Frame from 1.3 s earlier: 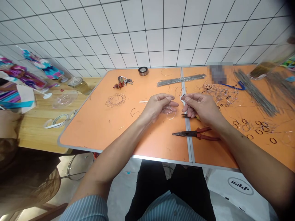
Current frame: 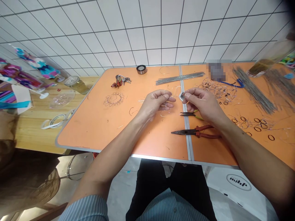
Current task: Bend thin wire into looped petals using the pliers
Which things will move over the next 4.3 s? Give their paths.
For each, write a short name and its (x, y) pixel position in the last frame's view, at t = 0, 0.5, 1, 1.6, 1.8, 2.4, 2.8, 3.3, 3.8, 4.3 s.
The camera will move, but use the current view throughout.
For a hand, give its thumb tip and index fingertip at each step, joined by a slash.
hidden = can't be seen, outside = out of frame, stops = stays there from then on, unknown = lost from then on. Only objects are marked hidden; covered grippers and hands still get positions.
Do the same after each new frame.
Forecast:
thin wire ring with looped petals: (171, 101) (173, 104) (174, 101) (180, 86) (178, 85) (177, 84) (175, 84) (176, 83) (181, 81) (181, 82)
left hand: (172, 93)/(170, 95) (176, 99)/(173, 100) (174, 96)/(171, 96) (174, 95)/(170, 97) (173, 93)/(169, 94) (176, 97)/(169, 85) (177, 97)/(169, 88) (174, 96)/(171, 89) (174, 97)/(172, 92) (172, 96)/(172, 92)
right hand: (180, 94)/(184, 98) (179, 100)/(182, 102) (178, 99)/(182, 103) (188, 87)/(193, 92) (183, 90)/(186, 95) (191, 87)/(187, 93) (189, 87)/(186, 94) (186, 88)/(184, 95) (191, 82)/(187, 94) (191, 82)/(188, 93)

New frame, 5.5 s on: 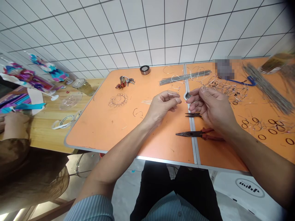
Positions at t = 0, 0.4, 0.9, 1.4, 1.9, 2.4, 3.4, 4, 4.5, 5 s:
thin wire ring with looped petals: (182, 80) (181, 81) (180, 91) (182, 97) (175, 97) (176, 97) (175, 101) (175, 100) (173, 96) (171, 97)
left hand: (184, 99)/(179, 99) (181, 95)/(176, 96) (177, 88)/(175, 93) (177, 87)/(176, 89) (172, 86)/(171, 87) (166, 82)/(169, 80) (173, 80)/(178, 87) (173, 80)/(178, 87) stops
right hand: (197, 84)/(192, 94) (195, 86)/(190, 95) (194, 87)/(190, 96) (192, 89)/(188, 98) (191, 91)/(190, 95) (190, 91)/(190, 94) (184, 105)/(181, 100) (183, 104)/(181, 101) (184, 104)/(182, 102) (187, 99)/(190, 99)

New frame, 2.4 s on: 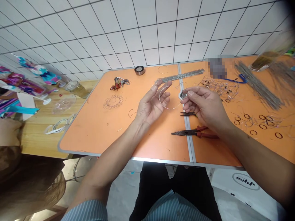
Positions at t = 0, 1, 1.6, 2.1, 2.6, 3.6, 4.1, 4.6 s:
left hand: (159, 82)/(162, 80) (166, 80)/(171, 86) (166, 80)/(171, 87) (166, 81)/(171, 88) (165, 82)/(170, 88) (169, 84)/(173, 92) (171, 85)/(175, 94) (173, 87)/(176, 95)
right hand: (183, 90)/(184, 93) (177, 104)/(175, 99) (177, 104)/(175, 101) (178, 104)/(176, 101) (180, 99)/(183, 98) (180, 101)/(180, 95) (181, 102)/(177, 102) (183, 97)/(182, 94)

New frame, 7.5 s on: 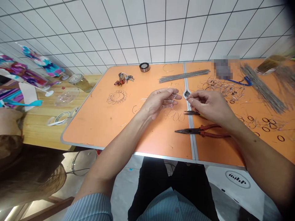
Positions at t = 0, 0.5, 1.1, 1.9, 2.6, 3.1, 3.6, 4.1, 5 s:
thin wire ring with looped petals: (175, 107) (174, 108) (174, 100) (175, 101) (180, 112) (181, 100) (179, 94) (182, 109) (179, 107)
left hand: (176, 86)/(178, 93) (179, 90)/(177, 93) (170, 85)/(168, 86) (173, 79)/(173, 87) (184, 95)/(178, 99) (173, 92)/(171, 93) (169, 92)/(169, 87) (191, 106)/(187, 101) (185, 96)/(177, 97)
right hand: (189, 100)/(188, 104) (188, 101)/(186, 104) (185, 100)/(185, 102) (184, 97)/(188, 101) (185, 102)/(186, 106) (191, 90)/(193, 95) (196, 91)/(192, 95) (189, 102)/(189, 106) (185, 95)/(189, 99)

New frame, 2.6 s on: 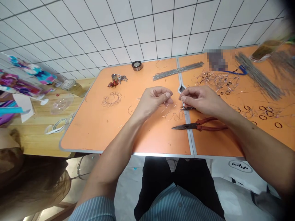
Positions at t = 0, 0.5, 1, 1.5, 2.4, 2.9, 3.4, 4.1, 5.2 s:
thin wire ring with looped petals: (174, 108) (174, 96) (172, 90) (175, 105) (173, 103) (172, 107) (154, 99) (139, 92) (128, 86)
left hand: (176, 91)/(171, 95) (166, 88)/(163, 90) (162, 89)/(161, 84) (184, 101)/(181, 96) (178, 92)/(170, 93) (175, 90)/(167, 95) (156, 80)/(152, 85) (138, 73)/(136, 77) (126, 74)/(126, 75)
right hand: (179, 98)/(180, 101) (183, 85)/(186, 90) (188, 85)/(184, 90) (180, 98)/(182, 101) (178, 91)/(182, 95) (176, 94)/(179, 96) (180, 97)/(179, 98) (159, 94)/(159, 97) (150, 93)/(148, 95)

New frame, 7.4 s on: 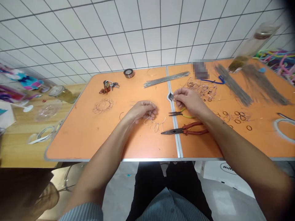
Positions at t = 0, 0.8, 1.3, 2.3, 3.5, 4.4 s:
thin wire ring with looped petals: (156, 120) (154, 123) (154, 127) (155, 128) (155, 129) (152, 128)
small yellow-handled pliers: (179, 113) (179, 113) (177, 108) (174, 100) (165, 103) (162, 100)
left hand: (157, 107)/(155, 110) (155, 106)/(152, 113) (162, 104)/(161, 105) (156, 99)/(151, 101) (152, 96)/(149, 97) (156, 96)/(154, 98)
right hand: (174, 100)/(174, 97) (168, 102)/(170, 101) (160, 111)/(161, 109) (177, 105)/(176, 107) (162, 105)/(166, 114) (166, 103)/(167, 106)

